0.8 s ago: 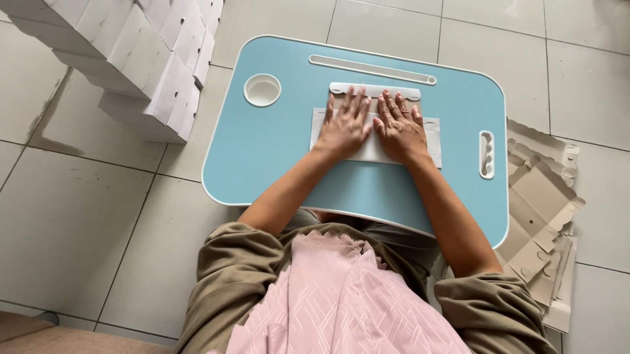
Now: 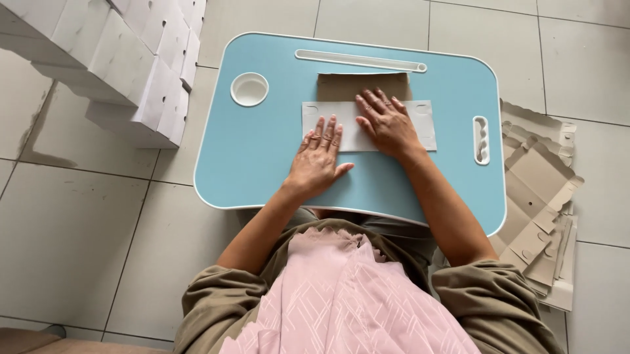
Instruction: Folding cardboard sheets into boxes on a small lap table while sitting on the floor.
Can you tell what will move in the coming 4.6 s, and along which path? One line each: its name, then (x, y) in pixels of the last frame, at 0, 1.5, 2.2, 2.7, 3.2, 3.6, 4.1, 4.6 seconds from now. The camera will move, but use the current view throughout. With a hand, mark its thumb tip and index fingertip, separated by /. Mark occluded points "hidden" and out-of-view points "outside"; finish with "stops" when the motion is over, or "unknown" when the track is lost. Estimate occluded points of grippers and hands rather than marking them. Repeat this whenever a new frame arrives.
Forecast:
brown and white cardboard box blank: (365, 118) (361, 133) (355, 137) (359, 141) (358, 140) (363, 140) (360, 132) (359, 129)
left hand: (352, 165)/(339, 127) (336, 173)/(341, 171) (328, 195)/(319, 186) (305, 199)/(292, 162) (299, 192)/(299, 198) (321, 203)/(335, 198) (364, 226)/(373, 198) (359, 235)/(379, 201)
right hand: (356, 120)/(357, 96) (387, 181)/(388, 179) (397, 192)/(409, 169) (414, 202)/(434, 173) (424, 201)/(424, 203) (398, 209)/(398, 196) (396, 207)/(382, 197) (427, 141)/(425, 120)

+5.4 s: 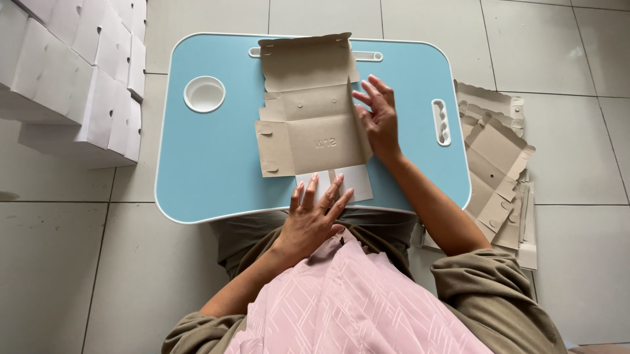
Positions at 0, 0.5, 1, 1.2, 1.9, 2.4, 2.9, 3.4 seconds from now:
brown and white cardboard box blank: (315, 123) (313, 123) (313, 123) (320, 121) (328, 128) (324, 131) stops
left hand: (339, 227)/(352, 190) (269, 180)/(277, 150) (261, 146)/(264, 116) (305, 128)/(304, 100) (338, 143)/(338, 114) (340, 149)/(340, 120) (341, 150)/(341, 120) (303, 100)/(302, 72)
right hand: (359, 105)/(362, 81) (331, 119)/(329, 100) (335, 118)/(331, 101) (336, 118)/(333, 101) (376, 75)/(372, 60) (353, 58)/(352, 51) (354, 54)/(357, 40) (315, 80)/(328, 51)

